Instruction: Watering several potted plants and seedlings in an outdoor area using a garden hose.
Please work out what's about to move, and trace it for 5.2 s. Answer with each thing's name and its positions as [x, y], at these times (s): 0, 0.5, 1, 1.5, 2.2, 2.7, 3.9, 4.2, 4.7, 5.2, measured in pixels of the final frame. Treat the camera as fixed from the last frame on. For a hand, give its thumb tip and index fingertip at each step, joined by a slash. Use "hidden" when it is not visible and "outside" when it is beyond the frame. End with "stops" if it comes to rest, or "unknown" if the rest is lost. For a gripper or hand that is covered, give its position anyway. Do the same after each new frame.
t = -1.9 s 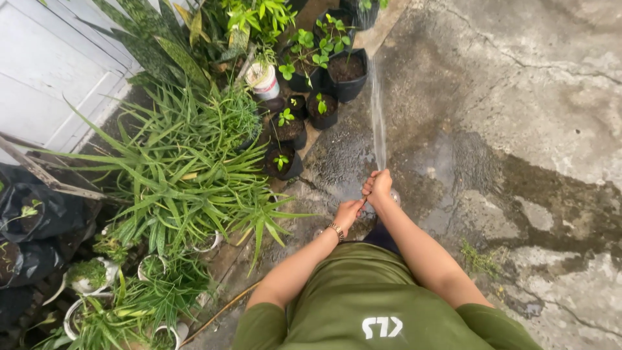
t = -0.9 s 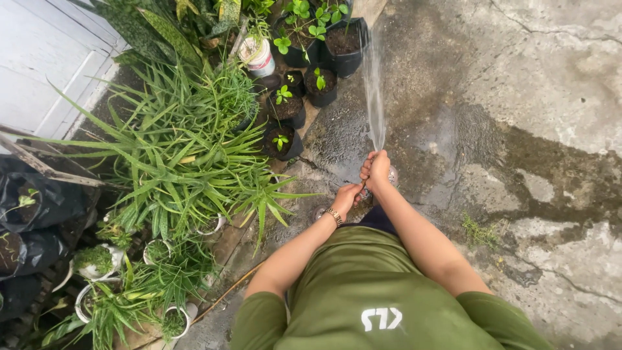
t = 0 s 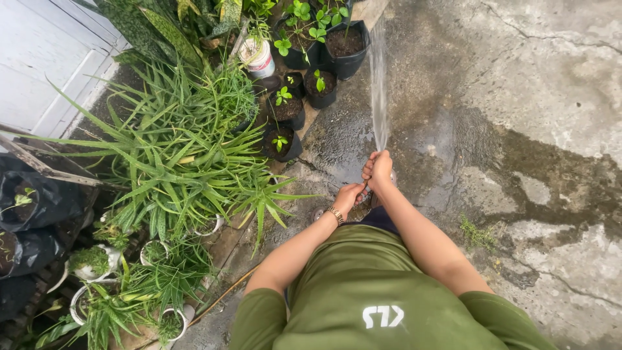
right hand: [378, 152]/[374, 156] [378, 154]/[373, 157] [379, 154]/[372, 158] [374, 156]/[369, 160] [373, 155]/[368, 160] [373, 155]/[368, 160] [372, 155]/[366, 161] [370, 155]/[365, 160] [366, 156]/[362, 162] [363, 154]/[360, 161]

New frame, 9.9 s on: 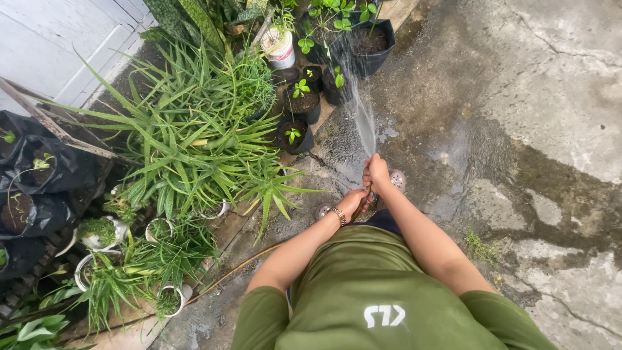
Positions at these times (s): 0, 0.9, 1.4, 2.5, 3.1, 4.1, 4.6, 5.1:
left hand: [369, 188]/[371, 196] [372, 192]/[373, 201] [373, 193]/[374, 202] [373, 196]/[374, 203] stops
right hand: [371, 158]/[367, 164] [378, 161]/[374, 167] [382, 163]/[377, 169] [381, 164]/[376, 170] [381, 165]/[376, 171] [382, 167]/[377, 172] [374, 167]/[370, 173] [369, 169]/[367, 175]

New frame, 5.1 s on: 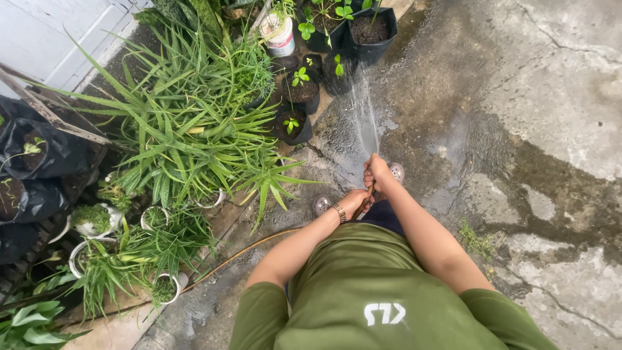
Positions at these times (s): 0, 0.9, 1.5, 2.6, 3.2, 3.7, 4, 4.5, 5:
orange-brown garden hose: [371, 192] [401, 193] [407, 205] [393, 217] [387, 218] [386, 218] stops
left hand: [372, 192]/[373, 199] [404, 195]/[409, 200] [409, 206]/[414, 209] [396, 222]/[400, 226] [391, 222]/[395, 225] [390, 223]/[394, 226] [389, 224]/[394, 228] stops
right hand: [370, 159]/[367, 165] [388, 163]/[388, 174] [396, 174]/[395, 182] [381, 188]/[380, 197] [373, 189]/[374, 198] [367, 192]/[370, 202] [367, 192]/[369, 203] [370, 192]/[370, 204] [373, 191]/[371, 200]

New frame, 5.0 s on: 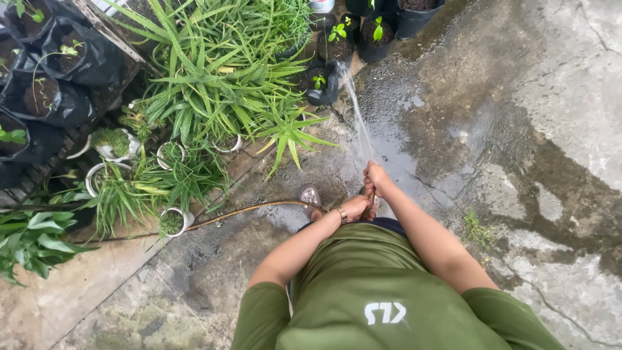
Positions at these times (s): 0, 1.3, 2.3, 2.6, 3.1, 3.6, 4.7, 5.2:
right hand: [369, 165]/[365, 173] [381, 163]/[377, 170] [385, 161]/[381, 167] [386, 162]/[382, 167] [383, 163]/[379, 168] [383, 164]/[380, 168] [394, 165]/[386, 169] [392, 165]/[383, 169]

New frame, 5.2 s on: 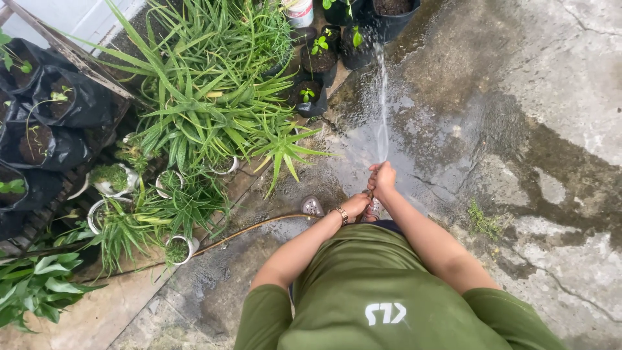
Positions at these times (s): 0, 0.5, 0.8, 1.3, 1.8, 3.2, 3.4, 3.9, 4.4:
right hand: [382, 163]/[373, 168] [376, 163]/[367, 170] [370, 162]/[360, 170] [373, 159]/[362, 165] [370, 158]/[357, 167] [369, 156]/[356, 164] [370, 155]/[357, 163] stops

